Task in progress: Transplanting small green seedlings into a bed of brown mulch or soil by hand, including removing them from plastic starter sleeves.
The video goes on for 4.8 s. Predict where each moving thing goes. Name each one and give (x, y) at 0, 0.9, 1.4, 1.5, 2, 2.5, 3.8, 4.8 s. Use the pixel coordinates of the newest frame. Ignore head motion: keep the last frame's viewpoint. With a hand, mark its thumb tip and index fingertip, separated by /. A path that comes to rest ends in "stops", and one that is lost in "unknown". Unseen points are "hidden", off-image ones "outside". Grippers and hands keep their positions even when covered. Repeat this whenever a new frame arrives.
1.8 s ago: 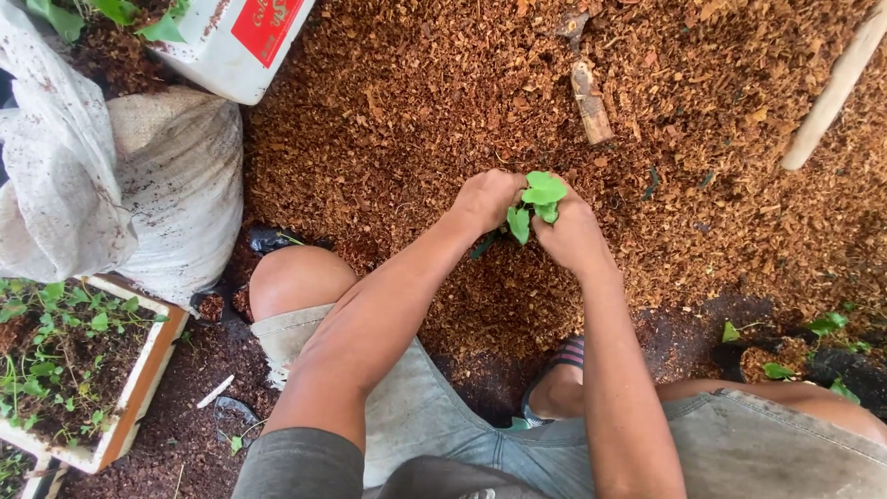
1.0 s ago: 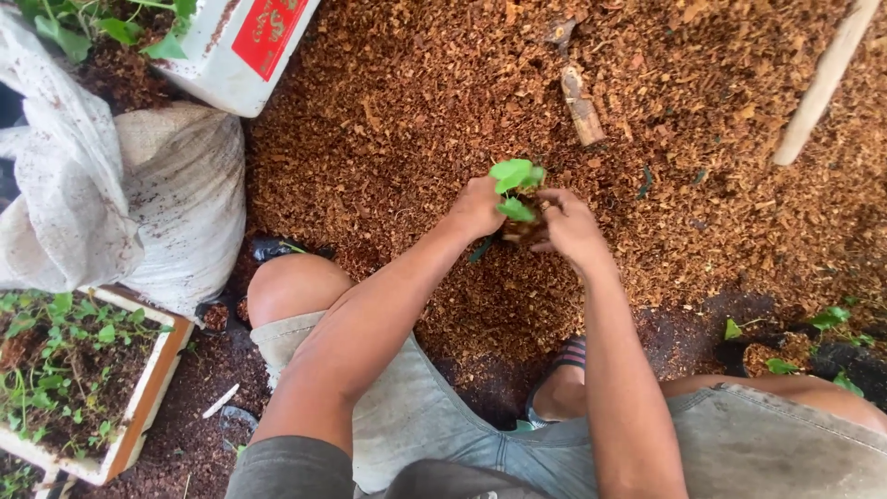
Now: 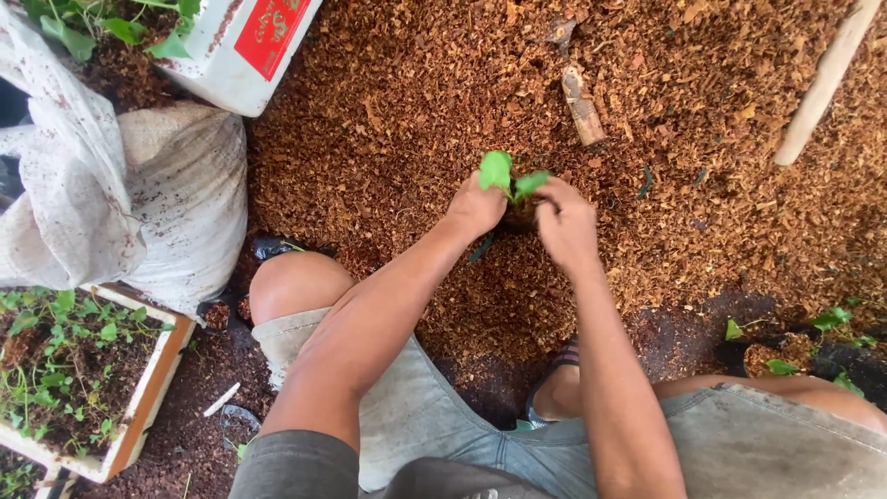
green seedling in black plastic sleeve: (516, 202) (518, 213) (512, 209) (516, 204) (513, 222) (509, 231) (528, 207) (529, 203)
left hand: (497, 194)/(493, 198) (505, 194)/(504, 201) (504, 200)/(506, 198) (502, 199)/(504, 195) (514, 199)/(511, 192) (505, 206)/(508, 196) (531, 205)/(523, 203) (516, 214)/(519, 203)
right hand: (547, 202)/(525, 189) (537, 212)/(538, 212) (537, 210)/(526, 196) (542, 207)/(534, 191) (536, 210)/(529, 196) (529, 219)/(523, 210) (558, 217)/(560, 204) (552, 215)/(551, 190)

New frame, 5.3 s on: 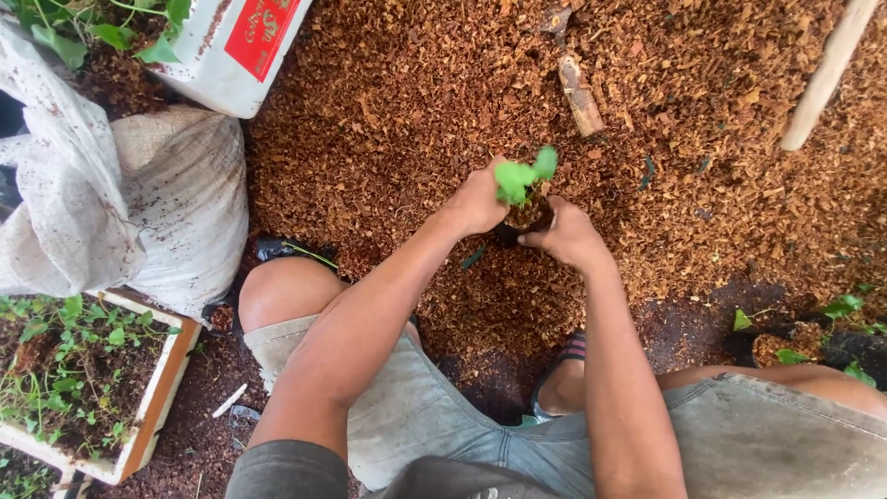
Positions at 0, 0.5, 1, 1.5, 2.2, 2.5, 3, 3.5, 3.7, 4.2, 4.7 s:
left hand: (516, 203)/(520, 181) (525, 224)/(524, 188) (521, 213)/(517, 196) (526, 212)/(523, 198) (502, 205)/(509, 188) (508, 211)/(517, 184) (510, 219)/(511, 193) (517, 204)/(516, 176) (519, 203)/(516, 179) (521, 221)/(505, 199) (515, 215)/(526, 199)
right hand: (523, 246)/(546, 206) (544, 241)/(549, 210) (563, 210)/(555, 193) (556, 214)/(541, 197) (536, 223)/(534, 218) (536, 215)/(531, 202) (550, 223)/(548, 210) (559, 212)/(555, 198) (546, 204)/(539, 189) (549, 201)/(544, 190) (553, 214)/(550, 209)

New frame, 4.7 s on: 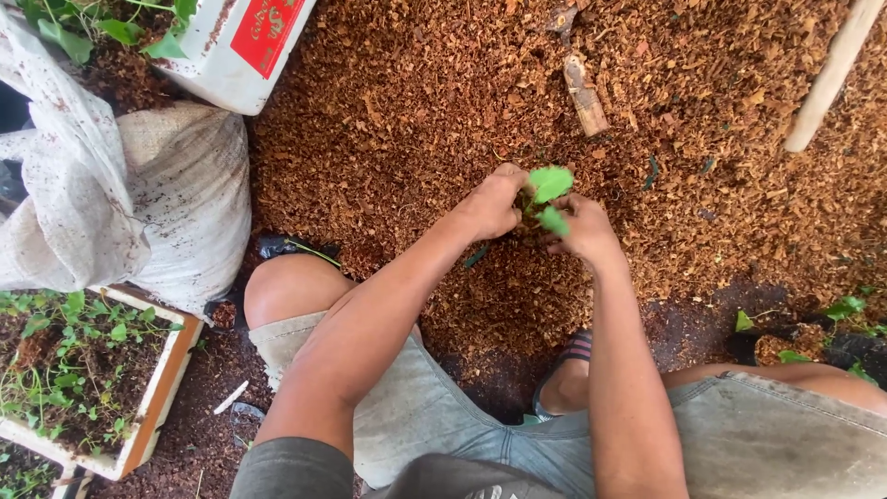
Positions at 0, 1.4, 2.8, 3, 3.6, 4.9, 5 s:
right hand: (555, 212)/(551, 207) (568, 208)/(558, 196) (567, 208)/(562, 195) (563, 244)/(570, 220) (558, 207)/(546, 192) (559, 219)/(557, 214) (560, 227)/(559, 223)

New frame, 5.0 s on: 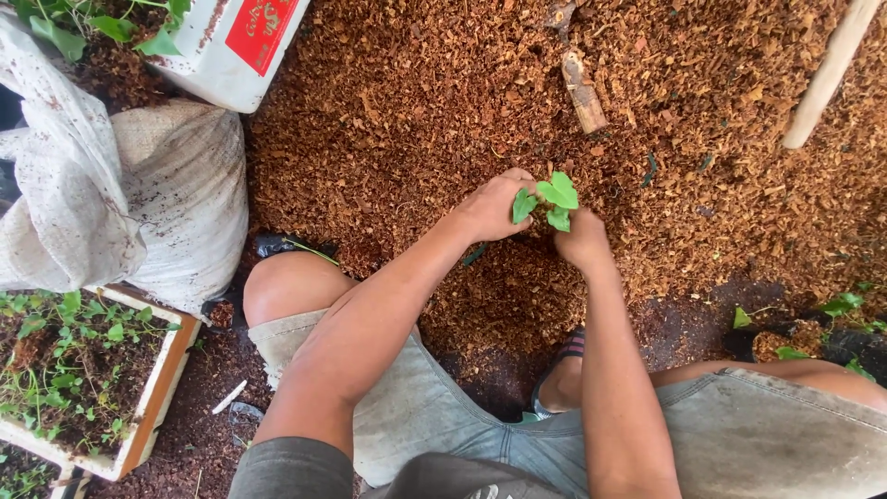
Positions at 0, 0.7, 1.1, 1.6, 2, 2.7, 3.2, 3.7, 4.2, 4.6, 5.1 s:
left hand: (521, 219)/(534, 197) (521, 213)/(528, 193) (522, 209)/(529, 191) (511, 220)/(520, 210) (511, 216)/(513, 205) (510, 213)/(514, 206) (512, 213)/(514, 202) (515, 204)/(530, 183) (512, 205)/(518, 199) (509, 212)/(518, 205) (521, 209)/(528, 187)
right hand: (559, 224)/(558, 220) (547, 204)/(545, 189) (549, 220)/(547, 199) (542, 219)/(547, 204) (532, 227)/(540, 206) (531, 218)/(546, 198) (546, 249)/(553, 239) (552, 210)/(542, 192) (538, 219)/(542, 205) (551, 213)/(553, 195) (548, 220)/(549, 215)

